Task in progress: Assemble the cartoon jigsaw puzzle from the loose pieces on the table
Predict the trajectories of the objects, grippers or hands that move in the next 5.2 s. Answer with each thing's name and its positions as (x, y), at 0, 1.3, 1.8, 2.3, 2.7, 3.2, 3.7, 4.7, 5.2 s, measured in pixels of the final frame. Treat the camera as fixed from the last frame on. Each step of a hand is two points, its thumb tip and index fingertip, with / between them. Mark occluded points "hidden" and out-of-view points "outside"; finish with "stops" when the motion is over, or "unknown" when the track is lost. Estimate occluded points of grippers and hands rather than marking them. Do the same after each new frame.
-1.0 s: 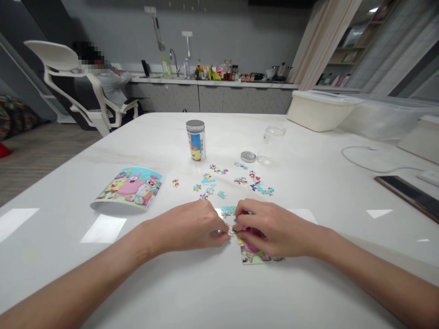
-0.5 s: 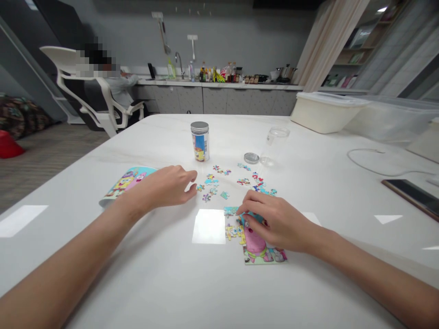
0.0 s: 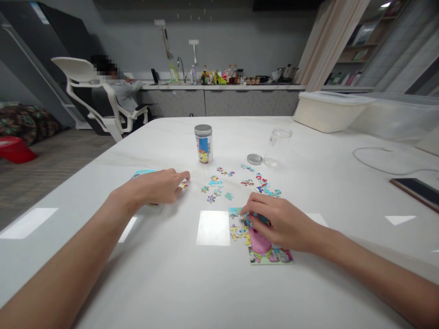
red and yellow puzzle piece: (185, 186) (201, 213) (241, 230) (239, 237) (239, 238) (244, 246) stops
left hand: (180, 189)/(188, 183) (201, 219)/(199, 219) (243, 235)/(223, 233) (228, 243)/(236, 246) (227, 242)/(236, 246) (230, 253)/(243, 256) (233, 251)/(242, 260) (238, 248)/(240, 255) (241, 248)/(236, 257)
right hand: (252, 216)/(244, 218) (250, 218)/(242, 219) (246, 228)/(241, 231) (249, 231)/(241, 236) (250, 232)/(242, 239) (265, 249)/(264, 260) stops

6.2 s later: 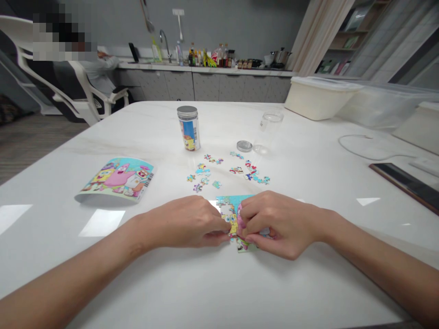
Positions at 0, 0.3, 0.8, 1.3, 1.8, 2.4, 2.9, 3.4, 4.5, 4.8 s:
left hand: (225, 234)/(221, 240) (220, 228)/(225, 239) (216, 221)/(223, 222) (218, 224)/(221, 224) (214, 228)/(218, 212) (215, 223)/(221, 205) (210, 225)/(200, 222) (210, 225)/(197, 225) stops
right hand: (251, 238)/(252, 250) (251, 238)/(253, 250) (251, 236)/(252, 250) (249, 237)/(253, 249) (248, 195)/(262, 210) (269, 165)/(261, 162) (257, 176)/(252, 174) (260, 176)/(249, 172) (235, 214)/(266, 214) (236, 204)/(268, 211)

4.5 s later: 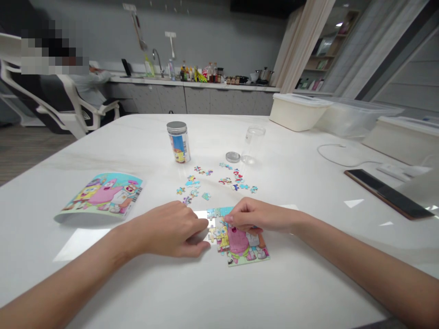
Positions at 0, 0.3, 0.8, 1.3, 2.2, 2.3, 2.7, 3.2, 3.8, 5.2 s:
turquoise puzzle piece: (206, 196) (206, 196) (206, 196) (206, 196) (206, 196) (206, 196) (206, 196) (204, 200) (203, 203) (201, 205)
left hand: (202, 242)/(187, 242) (202, 241)/(188, 241) (204, 238)/(205, 234) (205, 237)/(205, 235) (208, 227)/(210, 219) (208, 227)/(210, 219) (208, 222)/(208, 214) (197, 204)/(198, 203) (198, 204)/(196, 202) (197, 209)/(198, 204)
right hand: (222, 227)/(253, 224) (222, 217)/(254, 222) (225, 196)/(249, 210) (231, 183)/(244, 210) (234, 217)/(238, 222) (236, 220)/(243, 226) (234, 201)/(233, 205) (241, 191)/(236, 191) (241, 192)/(238, 190) (244, 188)/(237, 191)

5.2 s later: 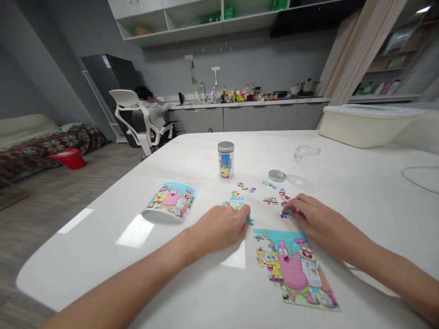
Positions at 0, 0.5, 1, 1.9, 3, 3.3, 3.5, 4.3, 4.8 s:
green patterned puzzle piece: (229, 203) (229, 203) (229, 203) (229, 203) (229, 203) (229, 203) (232, 203) (270, 218) (271, 219)
left hand: (242, 224)/(242, 219) (245, 218)/(242, 223) (236, 207)/(235, 212) (233, 207)/(232, 209) (218, 202)/(221, 205) (225, 202)/(227, 205) (228, 204)/(229, 206) (274, 225)/(261, 223) (267, 223)/(260, 227)
right hand: (294, 211)/(285, 212) (313, 197)/(297, 196) (316, 189)/(301, 186) (314, 218)/(309, 216) (306, 210)/(299, 210) (305, 208)/(297, 209) (304, 208)/(297, 210) (272, 228)/(273, 229) (274, 226)/(274, 228)

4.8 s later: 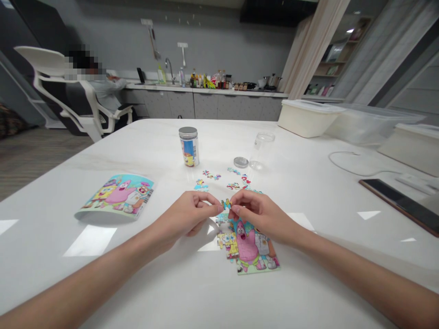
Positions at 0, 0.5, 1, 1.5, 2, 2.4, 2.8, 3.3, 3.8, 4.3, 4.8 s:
green patterned puzzle piece: (226, 204) (223, 212) (227, 217) (217, 201) (191, 189) hidden hidden hidden hidden (188, 190) (188, 190)
yellow and blue puzzle piece: (200, 182) (200, 182) (200, 182) (200, 182) (200, 182) (200, 182) (198, 184) (197, 187) (199, 190) (225, 215) (225, 218)
left hand: (225, 209)/(219, 213) (220, 214)/(216, 219) (226, 217)/(221, 224) (215, 200)/(211, 205) (187, 186)/(185, 186) (191, 190)/(195, 185) (192, 189)/(195, 182) (194, 190)/(195, 190) (198, 191)/(194, 192) (225, 213)/(218, 219) (226, 218)/(219, 222)
right hand: (232, 210)/(231, 212) (234, 206)/(230, 204) (230, 216)/(228, 218) (233, 210)/(230, 209) (241, 198)/(239, 199) (239, 202)/(237, 202) (239, 202)/(237, 202) (238, 202)/(237, 203) (239, 202)/(237, 203) (230, 221)/(226, 216) (231, 225)/(230, 212)

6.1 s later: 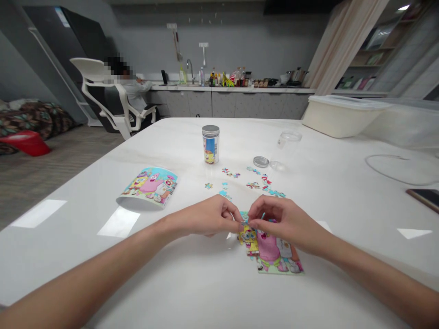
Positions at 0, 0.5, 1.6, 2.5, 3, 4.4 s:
yellow and blue puzzle piece: (246, 228) (247, 223) (246, 229) (245, 237) (246, 243) (248, 236)
left hand: (244, 231)/(241, 236) (246, 224)/(243, 227) (241, 237)/(236, 238) (243, 240)/(237, 241) (240, 244)/(239, 248) (238, 238)/(238, 241)
right hand: (248, 222)/(251, 223) (249, 226)/(250, 222) (249, 231)/(250, 222) (253, 237)/(248, 231) (251, 235)/(248, 234) (254, 241)/(253, 235)

